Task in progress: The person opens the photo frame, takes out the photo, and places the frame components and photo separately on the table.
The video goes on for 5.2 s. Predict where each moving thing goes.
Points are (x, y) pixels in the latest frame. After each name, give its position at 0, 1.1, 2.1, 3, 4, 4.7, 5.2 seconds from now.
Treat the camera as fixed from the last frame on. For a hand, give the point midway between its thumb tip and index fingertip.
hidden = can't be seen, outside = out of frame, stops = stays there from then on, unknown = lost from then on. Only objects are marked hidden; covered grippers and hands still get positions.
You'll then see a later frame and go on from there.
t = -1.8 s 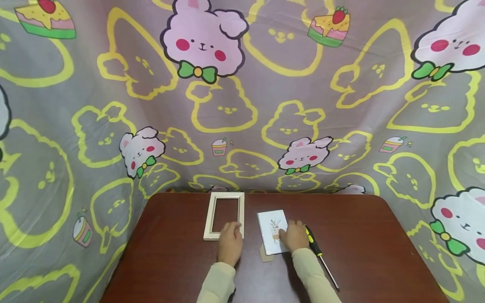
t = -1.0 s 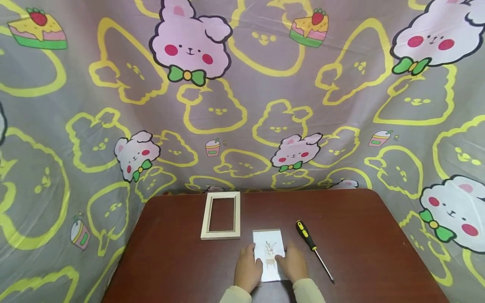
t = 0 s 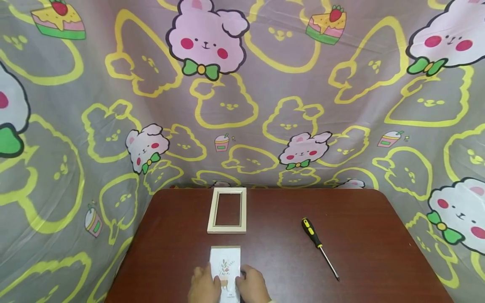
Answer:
photo print with a cartoon drawing: (225, 274) (250, 263) (271, 216) (271, 212) (272, 216) stops
clear plastic pane: hidden (250, 263) (271, 215) (271, 211) (272, 226) (278, 268) (276, 273)
right hand: (238, 275) (264, 262) (284, 217) (285, 211) (285, 223) (293, 268) (292, 273)

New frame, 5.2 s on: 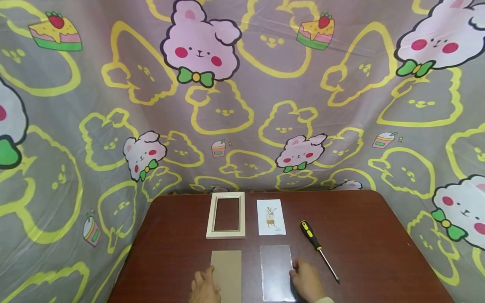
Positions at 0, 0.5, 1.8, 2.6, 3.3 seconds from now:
left hand: (215, 279) (216, 281) (240, 246) (248, 233) (243, 225)
right hand: (293, 272) (294, 269) (282, 243) (276, 277) (276, 277)

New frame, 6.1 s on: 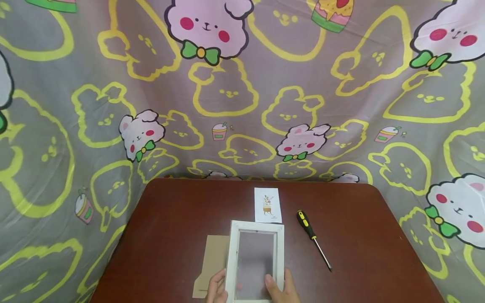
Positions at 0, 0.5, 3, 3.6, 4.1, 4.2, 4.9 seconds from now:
white wooden picture frame: (255, 264) (271, 259) (323, 265) (325, 268) (298, 272) (293, 273) (296, 269)
photo print with a cartoon drawing: (268, 205) (268, 205) hidden hidden (291, 278) (291, 274) (295, 270)
clear plastic pane: (255, 265) (271, 258) (319, 263) (322, 266) (309, 255) hidden hidden
right hand: (271, 272) (285, 268) (335, 276) (337, 279) (316, 287) (307, 285) (309, 283)

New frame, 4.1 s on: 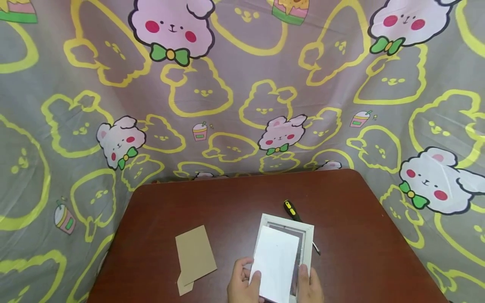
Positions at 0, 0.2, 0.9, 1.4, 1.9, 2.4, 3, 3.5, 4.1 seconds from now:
white wooden picture frame: (284, 258) (279, 259) (282, 256) (278, 256) (279, 256) (276, 260) (280, 257) (270, 267) (265, 268)
photo print with a cartoon drawing: (275, 263) (276, 260) (281, 256) (278, 254) (287, 253) (279, 245) (282, 235) hidden hidden
brown cardboard backing with stand: (196, 256) (196, 256) (193, 254) (241, 256) (262, 262) (255, 277) (271, 277) (268, 266) (263, 268)
left hand: (258, 270) (261, 267) (206, 245) (252, 266) (274, 275) (237, 271) (254, 271) (252, 261) (245, 248)
right hand: (303, 271) (295, 270) (297, 268) (292, 265) (306, 264) (306, 266) (310, 266) (302, 268) (285, 279)

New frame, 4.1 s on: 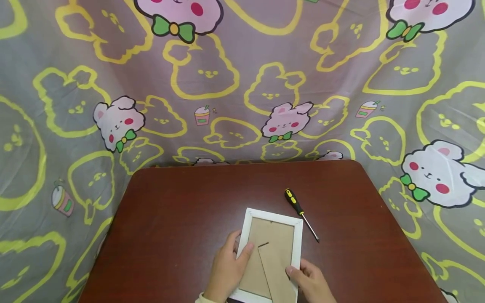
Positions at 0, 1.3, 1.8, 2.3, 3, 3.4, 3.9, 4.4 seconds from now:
white wooden picture frame: (268, 257) (270, 248) (269, 250) (271, 249) (262, 259) (249, 246) stops
brown cardboard backing with stand: (268, 258) (271, 248) (270, 250) (273, 248) (263, 259) (249, 247) (246, 244) (246, 244)
black and yellow screwdriver: (302, 213) (302, 213) (302, 213) (302, 213) (302, 213) (302, 213) (288, 191) hidden
left hand: (249, 237) (254, 268) unknown
right hand: (287, 267) (288, 256) (287, 258) (290, 258) (279, 259) (266, 245) (287, 195) unknown

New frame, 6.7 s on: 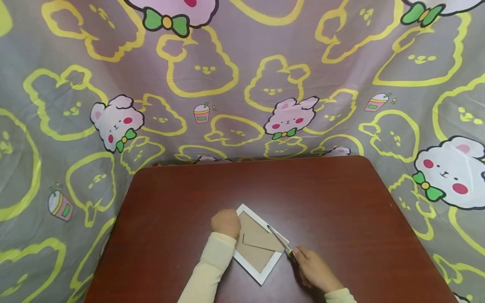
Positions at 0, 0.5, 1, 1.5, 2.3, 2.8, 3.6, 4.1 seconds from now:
black and yellow screwdriver: (289, 252) (293, 255) (293, 252) (291, 251) (289, 251) (289, 253) (278, 253) (273, 251)
left hand: (236, 219) (260, 223) (264, 223) (264, 223) (263, 220) (264, 222) (250, 221) (255, 223)
right hand: (294, 257) (296, 258) (295, 256) (294, 256) (289, 257) (290, 258) (281, 257) (276, 257)

